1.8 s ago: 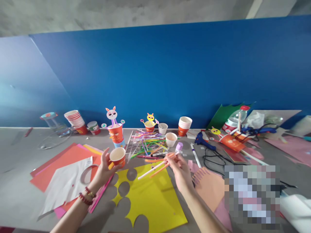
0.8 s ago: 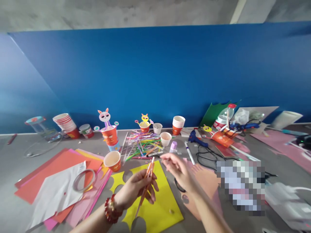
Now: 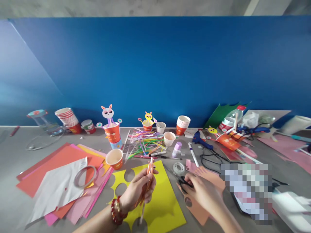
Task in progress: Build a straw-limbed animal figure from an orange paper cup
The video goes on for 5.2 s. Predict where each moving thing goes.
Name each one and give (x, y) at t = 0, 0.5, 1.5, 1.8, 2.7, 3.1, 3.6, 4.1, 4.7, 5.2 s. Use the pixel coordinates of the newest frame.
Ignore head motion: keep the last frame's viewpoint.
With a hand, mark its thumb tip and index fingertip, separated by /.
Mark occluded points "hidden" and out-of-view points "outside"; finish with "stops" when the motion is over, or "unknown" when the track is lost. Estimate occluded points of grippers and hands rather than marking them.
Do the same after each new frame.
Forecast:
bunch of orange and white straws: (147, 183) (148, 183) (148, 187) (149, 187) (149, 186) (148, 186) (149, 187) (149, 190) (148, 193) (146, 202)
black-handled scissors: (181, 182) (188, 184) (158, 195) (155, 194) (175, 180) (175, 184) stops
left hand: (152, 173)/(156, 172) (152, 173)/(155, 171) (149, 174)/(153, 174) (150, 175)/(155, 177) (151, 175)/(155, 177) (151, 176)/(156, 179) (153, 177)/(158, 180) (156, 181)/(159, 186) (152, 180)/(157, 190) (148, 195)/(146, 207)
right hand: (185, 183)/(187, 184) (183, 185)/(185, 185) (161, 203)/(163, 209) (157, 200)/(162, 206) (181, 187)/(183, 184) (183, 190)/(183, 189) (156, 177)/(156, 179) (159, 177)/(158, 182) (159, 177)/(159, 186) (159, 178)/(159, 185)

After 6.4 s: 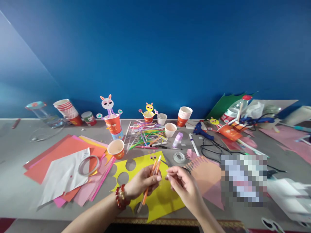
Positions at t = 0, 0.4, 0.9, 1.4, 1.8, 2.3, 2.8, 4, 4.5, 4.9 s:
bunch of orange and white straws: (151, 181) (149, 179) (148, 176) (150, 175) (148, 173) (147, 173) (147, 174) (148, 174) (145, 172) (147, 170)
left hand: (161, 175)/(158, 176) (159, 172)/(157, 175) (157, 168)/(155, 172) (156, 169)/(155, 173) (152, 166)/(152, 171) (152, 165)/(152, 170) (154, 165)/(152, 169) (154, 166)/(154, 167) (149, 159)/(149, 160) (149, 158)/(150, 163)
right hand: (168, 175)/(167, 173) (166, 179)/(161, 179) (163, 181)/(157, 176) (160, 173)/(161, 179) (159, 171)/(156, 176) (159, 170)/(156, 173) (184, 132)/(184, 132) (172, 121)/(173, 122) (152, 184)/(145, 175) (143, 180)/(141, 183)

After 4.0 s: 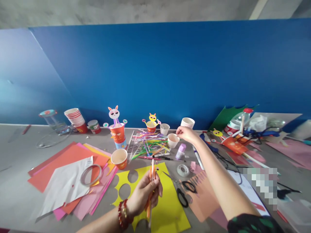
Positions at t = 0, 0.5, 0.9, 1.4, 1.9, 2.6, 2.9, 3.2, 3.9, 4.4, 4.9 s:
bunch of orange and white straws: (151, 187) (148, 184) (151, 182) (151, 180) (153, 178) (154, 184) (154, 186) (157, 189) (154, 188) (156, 192) (157, 192)
left hand: (158, 178)/(157, 180) (152, 170)/(153, 171) (152, 170)/(154, 175) (150, 167)/(155, 175) (160, 181)/(156, 178) (155, 172)/(159, 179) (158, 176)/(162, 184) (160, 181)/(162, 190) (159, 177)/(165, 182) (160, 179)/(163, 184) (161, 179)/(164, 187)
right hand: (175, 132)/(176, 132) (155, 198)/(148, 187) (146, 193)/(143, 196) (159, 183)/(154, 180) (158, 173)/(158, 173) (158, 172)/(158, 175) (158, 174)/(158, 176) (158, 173)/(161, 168) (161, 166)/(155, 169) (155, 172)/(153, 179) (160, 167)/(153, 173)

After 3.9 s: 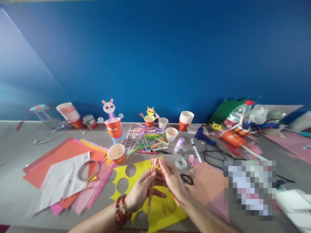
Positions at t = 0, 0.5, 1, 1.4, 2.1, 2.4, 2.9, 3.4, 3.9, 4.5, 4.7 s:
bunch of orange and white straws: (152, 182) (154, 186) (154, 186) (155, 186) (156, 190) (156, 190) (156, 188) (157, 189) (157, 190) (152, 179) (153, 180)
left hand: (157, 172)/(163, 176) (158, 173)/(161, 178) (159, 173)/(162, 181) (157, 174)/(161, 182) (160, 177)/(163, 191) (161, 176)/(166, 182) (159, 171)/(163, 180) (161, 174)/(164, 182) (163, 176)/(166, 184) (156, 165)/(158, 172) (156, 166)/(159, 174)
right hand: (159, 160)/(152, 163) (153, 166)/(151, 174) (157, 162)/(150, 168) (154, 167)/(149, 169) (155, 172)/(147, 174) (155, 167)/(148, 173) (155, 164)/(147, 170) (155, 167)/(146, 173) (157, 167)/(149, 175) (184, 166)/(179, 163) (185, 168)/(179, 165)

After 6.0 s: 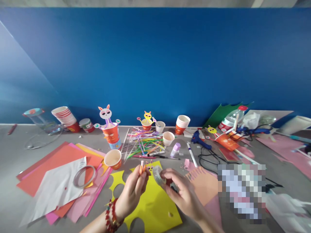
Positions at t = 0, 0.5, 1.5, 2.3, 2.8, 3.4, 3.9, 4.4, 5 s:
bunch of orange and white straws: (142, 174) (143, 175) (142, 188) (143, 184) (146, 189) stops
small clear tape roll: (159, 176) (159, 177) (167, 177) (172, 176) (169, 176) (164, 174) (161, 172) stops
left hand: (146, 173)/(149, 176) (151, 175)/(149, 178) (150, 177)/(149, 181) (149, 171)/(156, 172) (150, 173)/(157, 181) (152, 175)/(154, 185) stops
right hand: (163, 183)/(160, 180) (163, 185)/(161, 182) (162, 178)/(163, 182) (170, 177)/(172, 184) (163, 174)/(166, 182) (156, 175)/(160, 181) (155, 173)/(157, 179) (155, 170)/(159, 178) (154, 170)/(159, 174)

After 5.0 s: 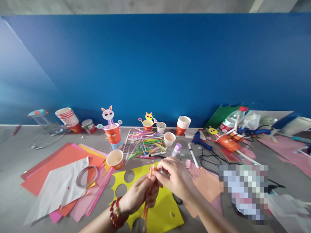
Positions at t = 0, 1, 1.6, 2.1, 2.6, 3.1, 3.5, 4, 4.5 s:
bunch of orange and white straws: (149, 189) (148, 192) (148, 198) (148, 198) (151, 197) (152, 201) (153, 206) (153, 205) (150, 206)
small clear tape roll: (162, 170) (162, 172) (164, 177) (165, 182) (166, 186) (166, 181) (159, 180) (157, 179) (163, 184)
left hand: (153, 175)/(155, 186) (154, 176)/(157, 188) (158, 181)/(161, 194) (159, 184)/(162, 198) (159, 186)/(162, 202) (160, 191)/(162, 212) (165, 202)/(163, 224) (164, 199)/(164, 222) (162, 196)/(162, 218)
right hand: (155, 169)/(161, 174) (158, 171)/(159, 171) (157, 177)/(155, 178) (160, 175)/(159, 174) (162, 177)/(155, 174) (164, 182)/(157, 178) (158, 179)/(150, 178) (159, 179)/(147, 175) (165, 191)/(159, 188)

